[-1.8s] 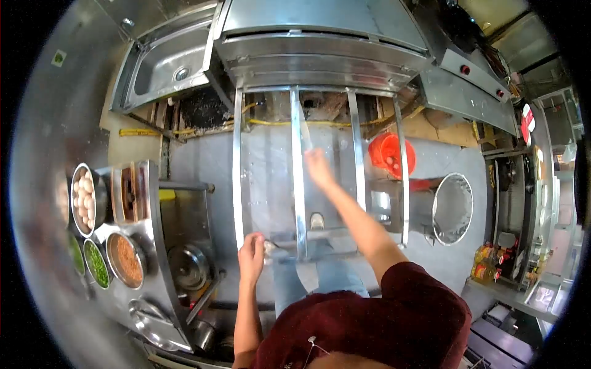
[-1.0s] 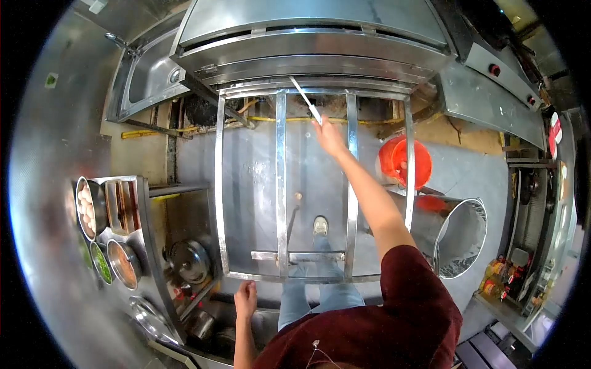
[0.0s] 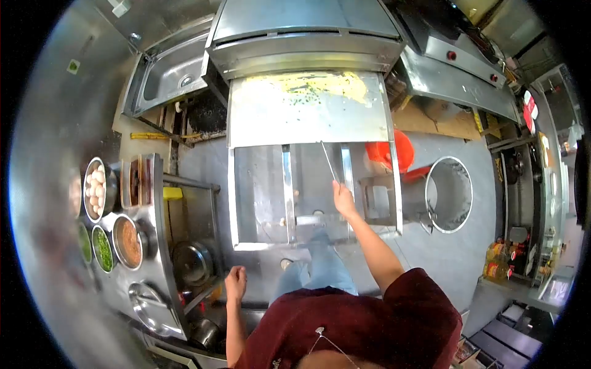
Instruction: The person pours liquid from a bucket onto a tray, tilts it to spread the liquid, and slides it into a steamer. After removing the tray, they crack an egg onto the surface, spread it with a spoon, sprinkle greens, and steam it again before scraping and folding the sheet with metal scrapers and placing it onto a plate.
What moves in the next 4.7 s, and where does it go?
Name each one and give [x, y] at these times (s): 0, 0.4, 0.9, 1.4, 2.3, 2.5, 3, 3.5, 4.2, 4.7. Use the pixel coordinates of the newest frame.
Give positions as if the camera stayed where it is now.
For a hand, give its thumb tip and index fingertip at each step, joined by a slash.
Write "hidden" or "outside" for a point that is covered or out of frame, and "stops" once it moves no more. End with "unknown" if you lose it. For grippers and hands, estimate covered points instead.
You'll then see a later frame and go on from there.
thin metal hook with handle: [331, 168] [328, 252] [337, 265] [219, 252] hidden hidden [150, 273] [150, 273] hidden hidden
large steel steamer tray: [309, 106] [316, 153] [311, 165] [317, 172] stops
steamed rice sheet with egg and greens: [309, 92] [315, 150] [309, 164] [317, 167] [317, 167] [317, 167] [317, 167] [317, 167] [317, 167] [322, 173]
wide metal scraper: [157, 312] [157, 312] [157, 312] [157, 312] [159, 323] [148, 335] [263, 260] [295, 251] [287, 233] [287, 235]
wide metal scraper: hidden hidden hidden [150, 321] [144, 310] [132, 312] [369, 238] [377, 240] [367, 222] [365, 239]
left hand: [243, 269]/[244, 270] [236, 305]/[236, 305] [248, 309]/[246, 307] [200, 328]/[198, 325] [153, 327]/[157, 323] [142, 333]/[145, 330] [240, 275]/[245, 264] [287, 261]/[298, 251] [279, 246]/[291, 235] [271, 249]/[286, 234]
right hand: [335, 182]/[337, 190] [333, 267]/[339, 269] [343, 279]/[346, 281] [231, 263]/[231, 253] [151, 311]/[152, 304] [136, 307]/[134, 304] [380, 243]/[370, 236] [386, 244]/[379, 240] [375, 234]/[370, 227] [371, 240]/[366, 236]

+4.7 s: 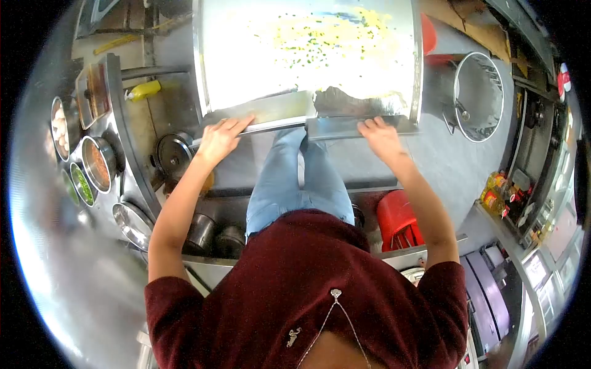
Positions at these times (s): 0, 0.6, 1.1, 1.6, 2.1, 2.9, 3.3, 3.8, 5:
steamed rice sheet with egg and greens: [312, 37] [305, 41] [313, 35] [320, 35] [312, 36] [311, 29] [311, 19] outside [316, 10]
wide metal scraper: [254, 114] [211, 112] [265, 124] [269, 116] [266, 128] [263, 101] [267, 68] outside [250, 139]
wide metal scraper: [362, 127] [318, 126] [376, 115] [379, 123] [371, 124] [368, 100] [373, 72] outside [378, 103]
left hand: [235, 133]/[253, 113] [200, 139]/[204, 117] [252, 137]/[267, 122] [253, 129]/[273, 111] [255, 139]/[271, 121] [256, 110]/[276, 90] [258, 79]/[276, 59] outside [236, 159]/[253, 140]
right hand: [371, 130]/[365, 123] [325, 131]/[323, 128] [383, 129]/[381, 122] [385, 128]/[382, 116] [378, 132]/[373, 117] [374, 109]/[369, 94] [381, 79]/[376, 62] outside [383, 110]/[382, 96]

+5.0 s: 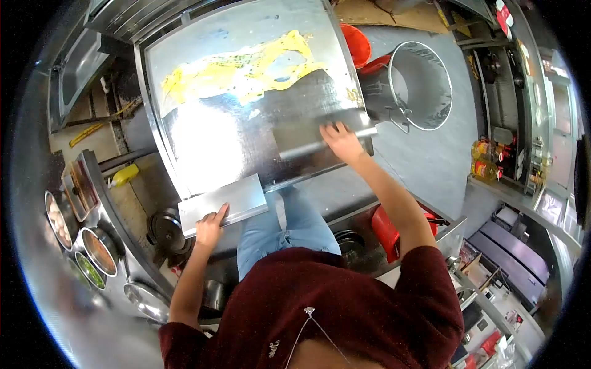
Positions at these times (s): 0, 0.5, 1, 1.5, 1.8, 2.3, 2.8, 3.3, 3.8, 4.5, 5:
steamed rice sheet with egg and greens: [242, 72] [237, 67] [230, 66] [233, 65] [230, 65] [234, 57] [215, 0] [241, 40] stops
wide metal scraper: [223, 205] [219, 198] [205, 168] [205, 132] [202, 126] [201, 101] [181, 19] [186, 104] [210, 184] [203, 177] [210, 172]
wide metal scraper: [323, 137] [309, 93] [306, 108] [292, 97] [290, 96] [290, 69] outside [286, 137] [313, 186] [297, 98] [311, 103]
left hand: [217, 225]/[226, 205] [215, 219]/[222, 199] [198, 188]/[205, 167] [202, 146]/[211, 123] [199, 141]/[208, 116] [199, 121]/[205, 95] [173, 29]/[186, 13] [183, 121]/[190, 98] [209, 204]/[213, 179] [201, 199]/[203, 173] [205, 193]/[207, 167]
right hand: [331, 140]/[325, 129] [320, 102]/[311, 87] [316, 110]/[306, 99] [302, 99]/[291, 86] [302, 99]/[288, 86] [301, 73]/[290, 61] outside [294, 143]/[289, 135] [319, 193]/[316, 188] [308, 103]/[303, 87] [315, 104]/[309, 91]

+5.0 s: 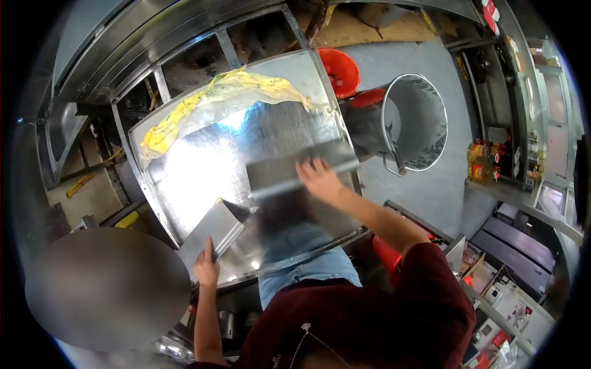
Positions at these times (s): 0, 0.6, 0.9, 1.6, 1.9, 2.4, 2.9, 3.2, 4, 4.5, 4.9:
steamed rice sheet with egg and greens: [226, 97] [226, 97] [226, 97] [217, 98] [204, 102] [203, 103] [199, 105] [187, 115] [172, 128] [162, 132] [176, 122]
wide metal scraper: [211, 240] [203, 228] [222, 176] [298, 100] [267, 112] [195, 158] [259, 99] [237, 121] [162, 219] [136, 179] [172, 157]
wide metal scraper: [301, 170] [344, 134] [342, 124] [323, 94] [287, 103] [288, 112] [307, 98] [276, 108] [173, 179] [149, 169] [198, 154]
left hand: [209, 259]/[207, 238] [201, 255]/[197, 235] [223, 195]/[221, 181] [302, 100]/[294, 100] [269, 109]/[262, 112] [192, 159]/[193, 160] [261, 98]/[255, 101] [230, 119]/[231, 120] [160, 220]/[163, 219] [133, 181]/[138, 183] [173, 160]/[175, 156]
right hand: [306, 170]/[298, 157] [347, 146]/[348, 134] [343, 128]/[346, 114] [318, 94]/[319, 86] [285, 104]/[287, 94] [287, 113]/[286, 105] [305, 95]/[308, 86] [271, 110]/[269, 103] [173, 179]/[174, 171] [144, 169]/[146, 163] [193, 150]/[194, 144]

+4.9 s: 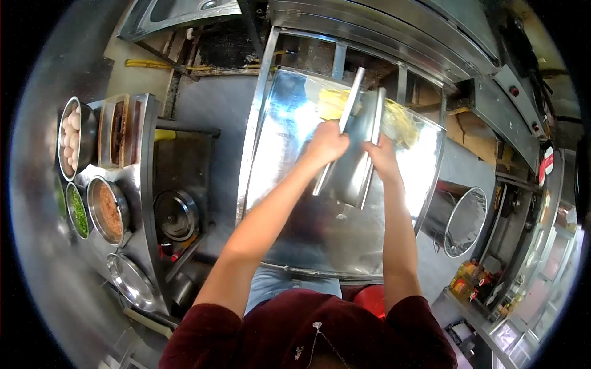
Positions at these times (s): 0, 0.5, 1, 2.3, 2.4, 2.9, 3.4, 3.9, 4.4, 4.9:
steamed rice sheet with egg and greens: [365, 111] [391, 122] [390, 121] [391, 152] [391, 152] [382, 150] [375, 154] [375, 154] [382, 155] [382, 155]
wide metal scraper: [338, 132] [345, 160] [270, 208] [277, 208] [279, 207] [278, 207] [278, 204] [299, 196] [324, 190] [310, 188]
wide metal scraper: [364, 149] [443, 174] [401, 104] [405, 173] [420, 160] [380, 165] [383, 151] [405, 183] [425, 162] [416, 166]
left hand: [341, 135]/[338, 132] [344, 167]/[344, 162] [269, 221]/[270, 219] [278, 228]/[278, 226] [280, 226]/[280, 225] [278, 224]/[280, 222] [277, 222]/[277, 220] [296, 211]/[296, 208] [320, 199]/[320, 202] [305, 196]/[305, 191]
right hand: [365, 144]/[364, 139] [444, 178]/[446, 175] [406, 106]/[404, 104] [413, 184]/[414, 184] [423, 173]/[424, 173] [377, 174]/[377, 173] [390, 159]/[388, 157] [405, 197]/[406, 196] [424, 169]/[428, 166] [417, 168]/[420, 165]

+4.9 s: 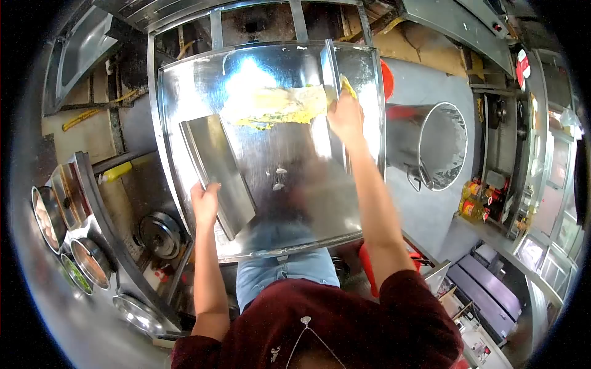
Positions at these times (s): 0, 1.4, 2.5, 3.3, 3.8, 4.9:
steamed rice sheet with egg and greens: [288, 104] [280, 101] [289, 94] [305, 86] [308, 91] [319, 89]
wide metal scraper: [218, 173] [206, 173] [194, 175] [193, 177] [198, 177] [251, 129]
wide metal scraper: [334, 101] [286, 100] [256, 114] [296, 101] [277, 101] [373, 149]
left hand: [215, 184]/[216, 179] [202, 183]/[203, 181] [192, 186]/[193, 182] [190, 189]/[192, 185] [195, 189]/[195, 184] [244, 132]/[244, 131]
right hand: [334, 104]/[340, 98] [286, 108]/[290, 102] [256, 118]/[261, 114] [290, 104]/[295, 104] [271, 109]/[274, 109] [376, 145]/[374, 146]

